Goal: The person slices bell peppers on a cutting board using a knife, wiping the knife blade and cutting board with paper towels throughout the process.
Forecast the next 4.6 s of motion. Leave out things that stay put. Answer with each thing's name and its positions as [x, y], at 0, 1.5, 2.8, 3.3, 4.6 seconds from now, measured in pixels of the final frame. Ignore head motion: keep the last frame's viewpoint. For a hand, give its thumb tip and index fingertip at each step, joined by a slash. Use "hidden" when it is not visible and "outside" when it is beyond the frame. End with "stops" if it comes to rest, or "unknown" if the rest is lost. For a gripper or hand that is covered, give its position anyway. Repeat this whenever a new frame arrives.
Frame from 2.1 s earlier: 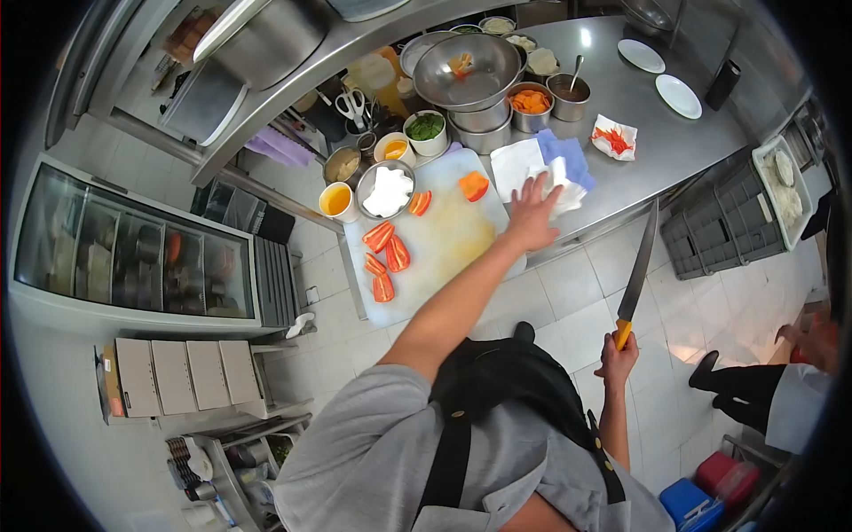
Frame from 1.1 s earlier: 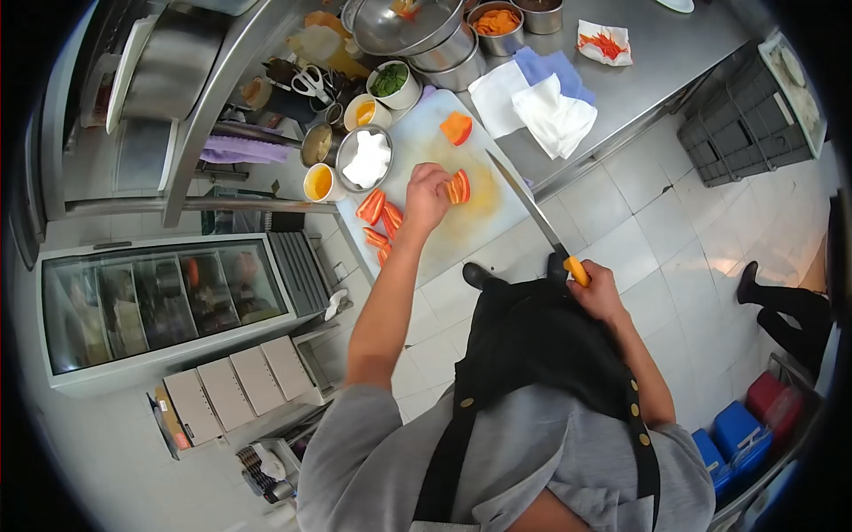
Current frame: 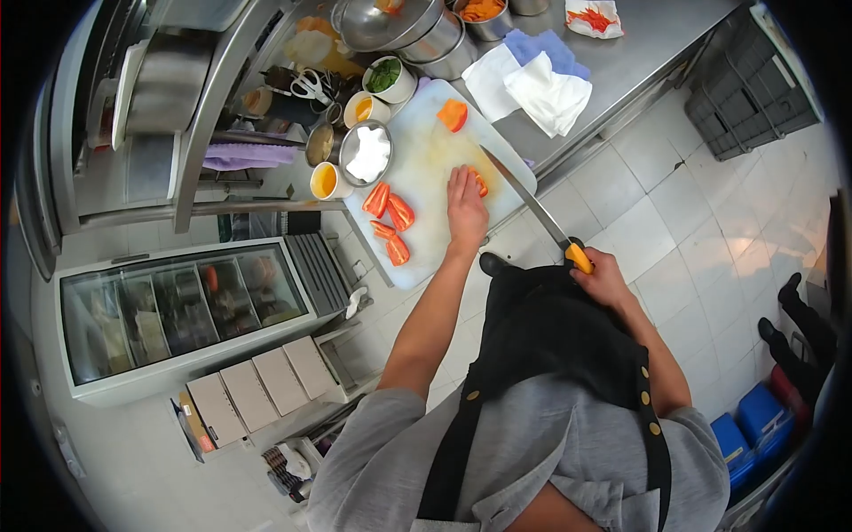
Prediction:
chef's knife with yellow handle: [538, 210] [510, 205] [508, 201] stops
left hand: [473, 186]/[473, 169] [481, 200]/[477, 170] stops
right hand: [572, 272]/[580, 264] [534, 250]/[534, 239] [530, 248]/[536, 238] stops

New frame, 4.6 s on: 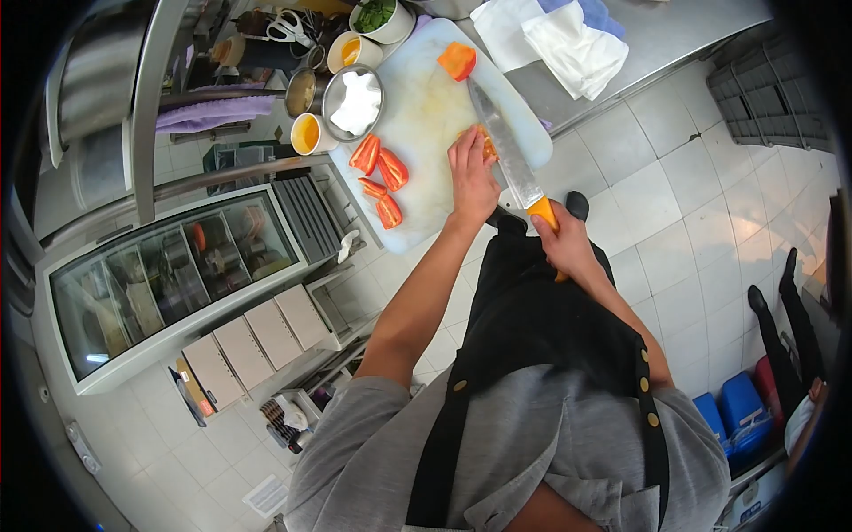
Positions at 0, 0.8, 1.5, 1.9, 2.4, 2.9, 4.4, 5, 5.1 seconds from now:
chef's knife with yellow handle: [513, 162] [518, 170] [522, 174] [518, 168] [521, 177] [513, 169] [508, 177] [517, 188] [517, 187]
left hand: [488, 162]/[483, 134] [479, 164]/[483, 135] [480, 164]/[482, 136] [481, 162]/[482, 136] [482, 160]/[478, 138] [474, 159]/[477, 140] [474, 160]/[468, 145] stops
right hand: [535, 218]/[542, 208] [540, 227]/[546, 215] [549, 232]/[554, 220] [545, 226]/[549, 216] [546, 233]/[550, 223] [540, 226]/[540, 218] [536, 232]/[537, 224] [550, 246]/[556, 233] [548, 243]/[555, 230]

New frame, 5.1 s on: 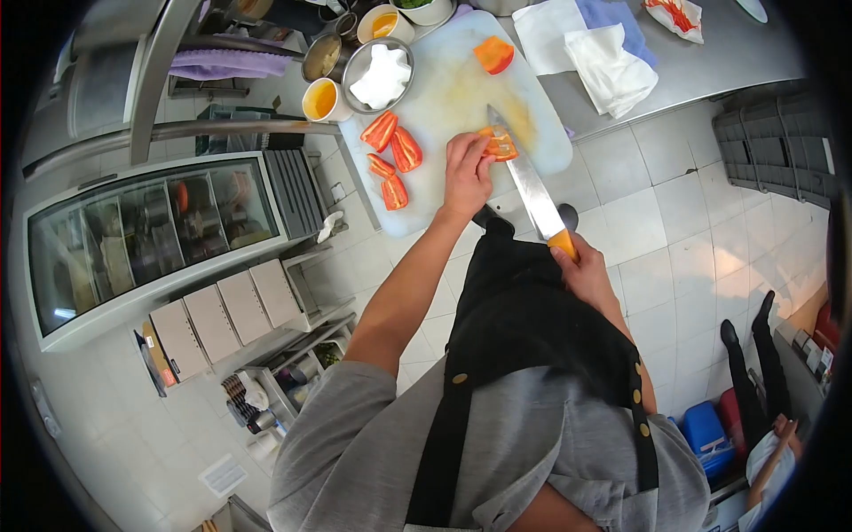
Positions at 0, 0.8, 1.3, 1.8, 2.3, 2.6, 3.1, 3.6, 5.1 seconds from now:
chef's knife with yellow handle: [531, 188] [518, 174] [517, 175] [516, 180] [510, 168] [505, 162] [502, 171] [480, 197] [666, 193]
crumpled white paper towel: [611, 69] [611, 69] [611, 69] [611, 69] [611, 69] [611, 69] [611, 69] [611, 69] [504, 134]
squarish orange-red bell pepper piece: [499, 145] [498, 147] [497, 146] [497, 147] [498, 145] [496, 143] [493, 144] [493, 144] [447, 138]
thin strip of pepper pith: hidden hidden hidden hidden hidden hidden [490, 142] [463, 154] outside
left hand: [489, 156]/[487, 138] [486, 157]/[484, 140] [483, 155]/[482, 140] [481, 157]/[479, 141] [478, 153]/[477, 140] [478, 154]/[475, 144] [503, 130]/[496, 123] [469, 160]/[455, 139] [493, 136]/[486, 109]
right hand: [555, 247]/[561, 236] [540, 234]/[542, 225] [540, 233]/[542, 227] [540, 239]/[543, 230] [532, 223]/[535, 217] [525, 212]/[529, 207] [521, 217]/[524, 216] [505, 232]/[509, 219] [658, 260]/[660, 246]

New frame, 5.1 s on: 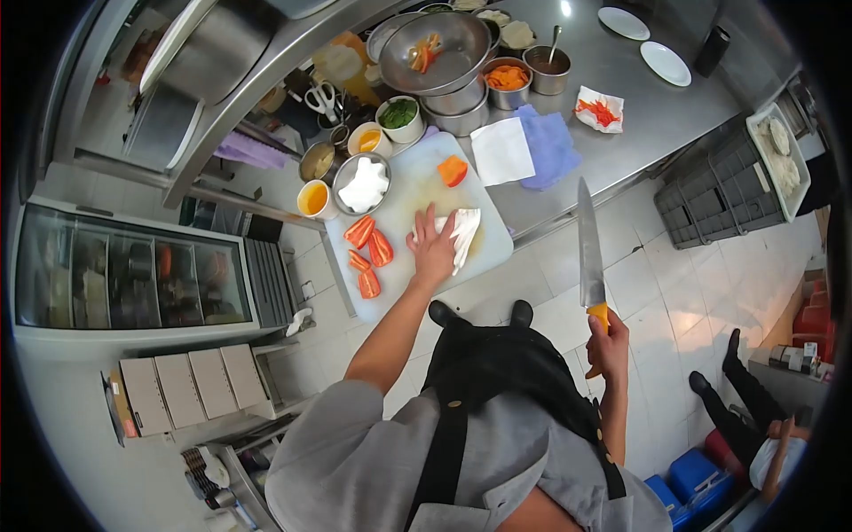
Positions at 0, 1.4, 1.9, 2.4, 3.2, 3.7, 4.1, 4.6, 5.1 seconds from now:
chef's knife with yellow handle: [591, 263] [589, 253] [591, 262] [582, 260] [444, 216] [454, 212] [459, 229] [561, 291] [479, 234]
crumpled white paper towel: [459, 235] [540, 250] [448, 222] [430, 200] [477, 257] [490, 245] [437, 211] [459, 148] [459, 148]
squarish orange-red bell pepper piece: [414, 239] [425, 197] stops
large red bell pepper wedge: [379, 247] [379, 247] [379, 247] [379, 247] [379, 247] [379, 247] [379, 247] [379, 247] [416, 248]
left hand: [451, 237]/[445, 216] [525, 248]/[527, 245] [435, 213]/[434, 199] [412, 199]/[416, 182] [459, 238]/[451, 225] [491, 259]/[491, 249] [433, 216]/[434, 216] [423, 227]/[405, 217] [421, 246]/[411, 245]
right hand: [590, 317]/[593, 307] [588, 307]/[588, 306] [589, 312]/[589, 315] [585, 312]/[585, 321] [493, 284]/[497, 264] [499, 285]/[502, 268] [483, 282]/[487, 260] [570, 346]/[580, 334] [528, 271]/[529, 257]

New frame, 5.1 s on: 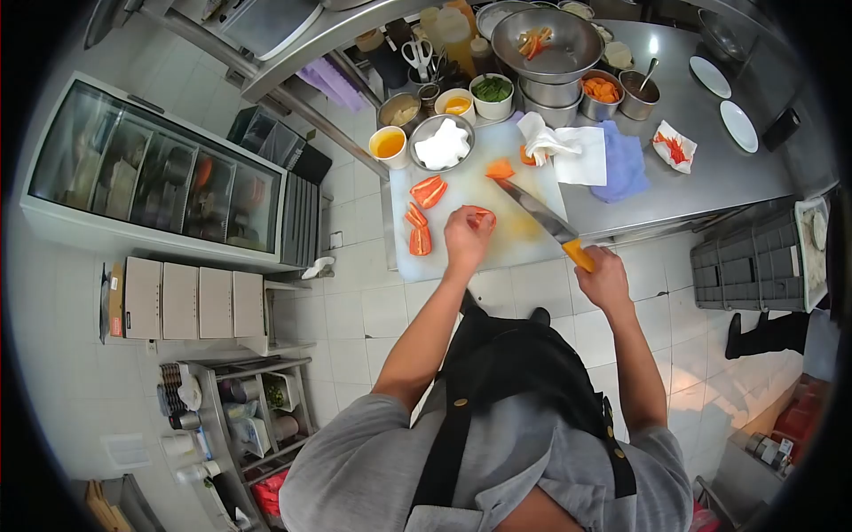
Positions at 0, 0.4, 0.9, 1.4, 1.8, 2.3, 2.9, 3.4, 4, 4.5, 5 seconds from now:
chef's knife with yellow handle: [547, 222] [579, 277] [533, 278] [594, 273] [576, 269] [574, 272] [549, 254] [542, 248] stops
large red bell pepper wedge: [481, 218] [482, 199] stops
narrow red bell pepper piece: [415, 215] [415, 211] [415, 205] [525, 219] [524, 225] [524, 223] [524, 224] stops
left hand: [487, 218]/[477, 214] [409, 200]/[410, 191] [418, 207]/[410, 210] [509, 232]/[515, 222] [519, 227]/[525, 216] [512, 210]/[519, 201] [517, 230]/[529, 216] [520, 236]/[527, 218] stops
right hand: [582, 271]/[587, 257] [597, 347]/[604, 337] [570, 316]/[576, 302] [598, 327]/[604, 320] [584, 329]/[590, 322] [583, 331]/[589, 325] [554, 299]/[549, 300] [548, 295]/[544, 295] [550, 294]/[549, 294] stops

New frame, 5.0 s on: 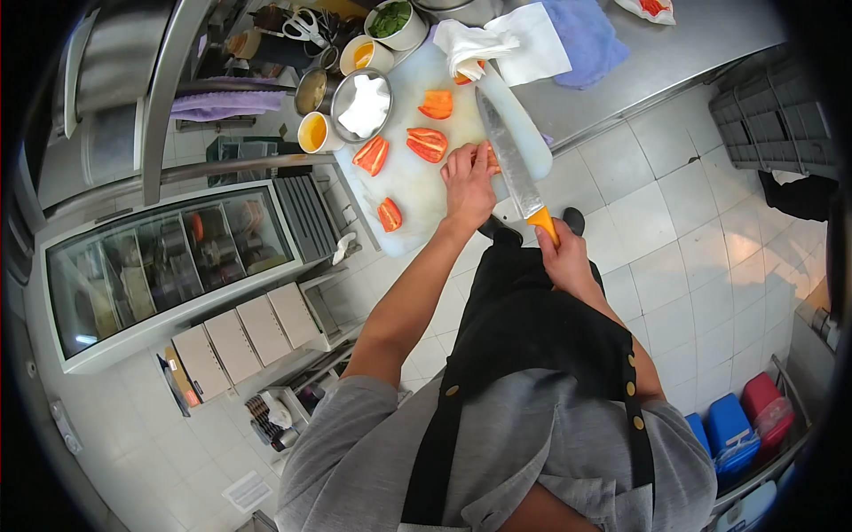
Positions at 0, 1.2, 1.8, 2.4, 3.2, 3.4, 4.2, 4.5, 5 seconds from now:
chef's knife with yellow handle: [516, 173] [515, 171] [516, 181] [522, 189] [520, 191] [516, 187] [519, 202] [517, 201] [519, 208]
right hand: [539, 228]/[545, 223] [541, 227]/[548, 224] [542, 236]/[549, 234] [552, 244]/[558, 240] [550, 247]/[555, 243] [547, 243]/[553, 238] [555, 257]/[560, 253] stops

